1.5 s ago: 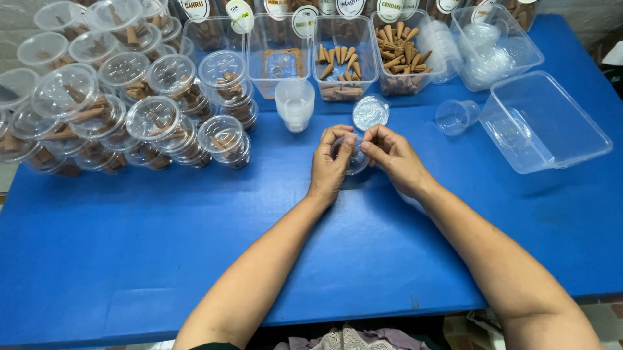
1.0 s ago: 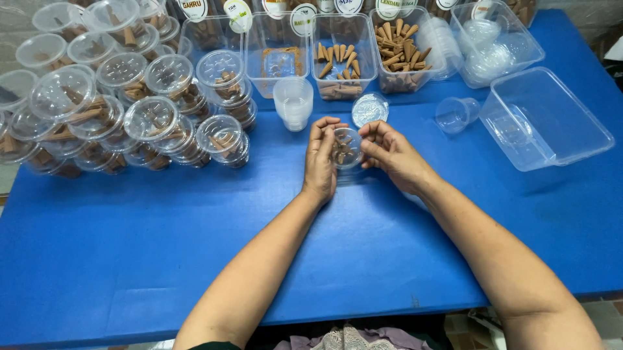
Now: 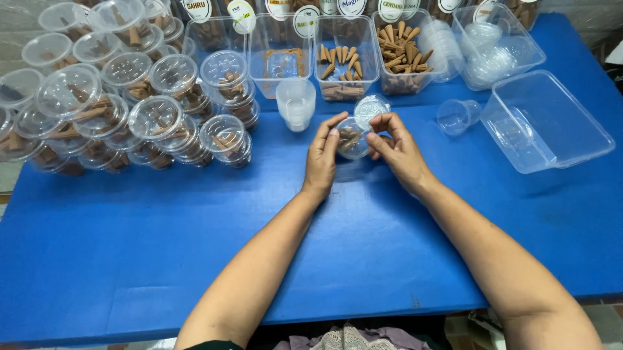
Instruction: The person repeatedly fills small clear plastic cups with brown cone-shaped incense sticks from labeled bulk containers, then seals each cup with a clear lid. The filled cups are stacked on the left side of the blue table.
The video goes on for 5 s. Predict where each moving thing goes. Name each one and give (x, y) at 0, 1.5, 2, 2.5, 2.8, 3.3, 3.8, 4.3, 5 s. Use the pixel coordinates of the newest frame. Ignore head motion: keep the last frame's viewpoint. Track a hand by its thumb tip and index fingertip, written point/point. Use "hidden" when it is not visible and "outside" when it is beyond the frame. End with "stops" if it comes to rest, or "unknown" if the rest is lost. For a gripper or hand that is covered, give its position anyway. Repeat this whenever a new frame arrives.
lidded clear cup of incense cones: (350, 139) (363, 147) (358, 152) (357, 153) (359, 144) (357, 139) (363, 128) (357, 132) (358, 140)
left hand: (335, 129)/(345, 112) (347, 135)/(348, 120) (347, 133)/(363, 124) (346, 134)/(357, 128) (370, 155)/(356, 114) (341, 130)/(342, 105) (350, 133)/(347, 100) (354, 139)/(345, 103) (341, 129)/(353, 110)
right hand: (369, 134)/(373, 121) (368, 138)/(374, 122) (364, 141)/(370, 127) (369, 134)/(372, 130) (377, 128)/(377, 125) (372, 134)/(375, 121) (364, 139)/(373, 109) (354, 153)/(368, 110) (350, 160)/(359, 115)

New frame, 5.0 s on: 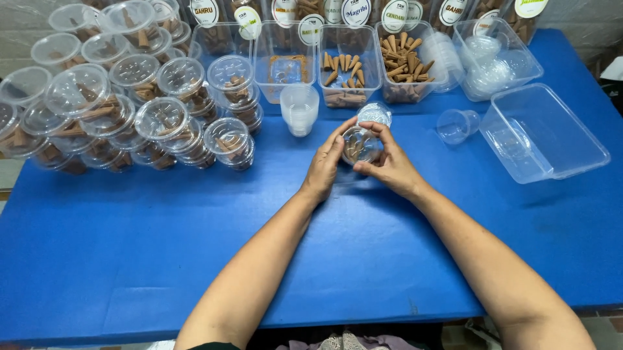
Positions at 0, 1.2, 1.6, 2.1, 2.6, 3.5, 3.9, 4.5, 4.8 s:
lidded clear cup of incense cones: (360, 146) (363, 138) (362, 145) (362, 141) (358, 142) (361, 142) (362, 155) (357, 134) (358, 131)
left hand: (344, 135)/(356, 116) (350, 141)/(348, 126) (355, 143)/(353, 119) (354, 143)/(352, 118) (345, 138)/(356, 115) (349, 142)/(351, 122) (354, 142)/(368, 129) (347, 136)/(343, 113) (352, 142)/(341, 113)
right hand: (351, 166)/(361, 121) (372, 140)/(370, 115) (355, 160)/(368, 116) (354, 159)/(371, 114) (350, 164)/(365, 117) (377, 138)/(379, 127) (374, 139)/(377, 134) (359, 153)/(373, 118) (363, 148)/(374, 118)

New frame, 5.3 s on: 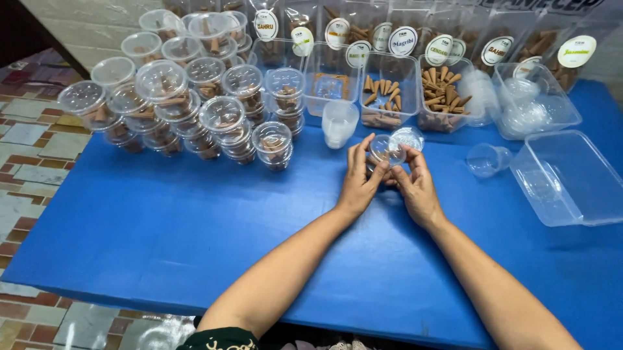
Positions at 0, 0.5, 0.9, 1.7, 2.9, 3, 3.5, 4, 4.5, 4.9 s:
lidded clear cup of incense cones: (386, 152) (385, 158) (383, 157) (385, 156) (382, 163) (380, 164) (389, 149) (386, 167) (390, 152) (388, 150)
left hand: (386, 163)/(372, 133) (377, 165)/(379, 136) (371, 157)/(371, 137) (374, 159)/(374, 141) (365, 153)/(372, 143) (364, 152)/(372, 145) (382, 164)/(376, 134) (382, 161)/(392, 143) (384, 164)/(376, 136) (386, 165)/(376, 132)
right hand: (396, 166)/(401, 145) (388, 172)/(400, 142) (393, 168)/(400, 145) (395, 165)/(398, 149) (377, 184)/(392, 148) (376, 186)/(391, 151) (390, 167)/(404, 140) (392, 170)/(397, 158) (391, 168)/(400, 141) (391, 168)/(399, 140)

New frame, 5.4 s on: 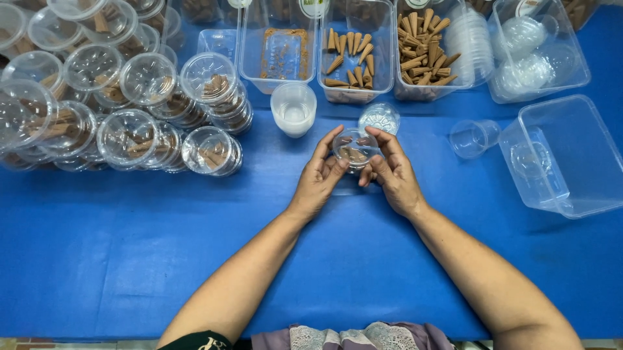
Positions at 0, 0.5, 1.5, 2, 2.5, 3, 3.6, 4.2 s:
lidded clear cup of incense cones: (355, 150) (354, 147) (243, 138) (197, 143) stops
left hand: (346, 160)/(339, 125) (358, 173)/(337, 126) (288, 182)/(207, 161) (259, 180)/(179, 170) (258, 181)/(178, 168) (261, 185)/(178, 174) (381, 197)/(363, 209) (355, 175)/(372, 179)
right hand: (373, 155)/(369, 128) (375, 155)/(375, 131) (265, 157)/(274, 117) (227, 162)/(209, 115) (229, 166)/(216, 112) (233, 165)/(219, 114) (300, 132)/(292, 124) (306, 128)/(303, 125)

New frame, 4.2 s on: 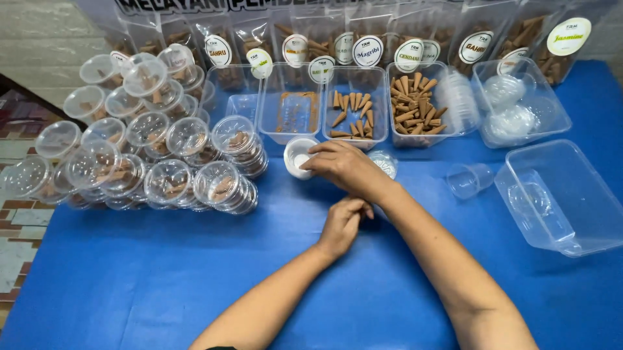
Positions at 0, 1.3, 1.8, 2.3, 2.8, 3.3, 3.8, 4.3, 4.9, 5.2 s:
small clear plastic cup: (303, 156) (352, 171) (351, 168) (352, 168) (352, 167) (355, 168) (361, 172) (353, 169) (362, 177) (366, 178)
clear round lid: hidden (383, 169) (383, 169) (383, 169) (383, 169) (383, 169) (383, 169) (383, 169) (396, 166) (382, 167)
handful of brown incense cones: hidden (344, 129) (345, 127) (346, 126) (353, 120) (367, 141) (357, 171) (353, 172) (364, 177) (367, 179)
left hand: (358, 213)/(373, 217) (368, 180)/(337, 151) (365, 182)/(341, 149) (365, 183)/(340, 150) (366, 182)/(340, 151) (370, 184)/(341, 150) (370, 187)/(348, 153) (368, 185)/(339, 153) (377, 193)/(353, 152) (379, 195)/(354, 146)
right hand: (311, 172)/(309, 169) (368, 142)/(363, 140) (344, 135)/(350, 122) (336, 140)/(339, 136) (338, 112)/(340, 107) (362, 129)/(358, 126) (360, 163)/(360, 163) (403, 153)/(406, 154) (415, 155)/(415, 149) (392, 157)/(396, 156)

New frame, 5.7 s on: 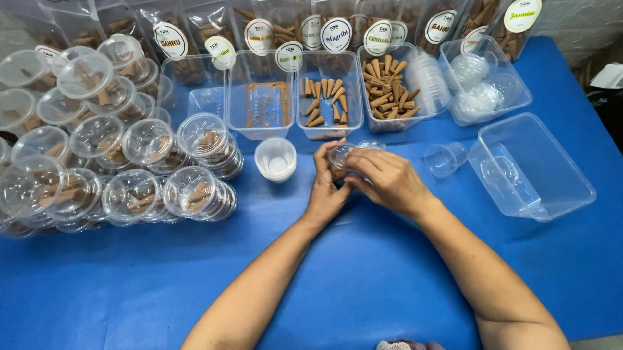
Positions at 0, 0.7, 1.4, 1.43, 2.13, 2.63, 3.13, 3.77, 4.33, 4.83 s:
small clear plastic cup: (343, 164) (347, 160) (352, 159) (353, 159) (356, 172) (343, 168) (342, 164) (343, 163) (342, 164) (340, 170)
clear round lid: (346, 157) (348, 153) (354, 156) (354, 157) (356, 169) (344, 164) (343, 162) (345, 160) (342, 161) (341, 167)
handful of brown incense cones: (339, 170) (343, 164) (348, 157) (348, 157) (351, 172) (339, 167) stops
stack of empty clear cups: (275, 159) (275, 159) (275, 159) (275, 159) (275, 159) (271, 159) (293, 154) (425, 134) (430, 135) (430, 135)
left hand: (358, 179)/(334, 140) (342, 166)/(338, 155) (352, 170)/(342, 162) (352, 171)/(341, 161) (350, 171)/(348, 150) (337, 173)/(341, 159) (326, 177)/(332, 167) (335, 161)/(334, 143) (325, 156)/(335, 137) (331, 158)/(331, 153)
right hand: (344, 174)/(345, 162) (354, 159)/(353, 160) (366, 146)/(365, 133) (366, 146)/(364, 135) (365, 148)/(364, 152) (283, 186)/(273, 165) (300, 175)/(291, 169) (418, 154)/(419, 143) (351, 166)/(349, 142) (357, 155)/(355, 149)

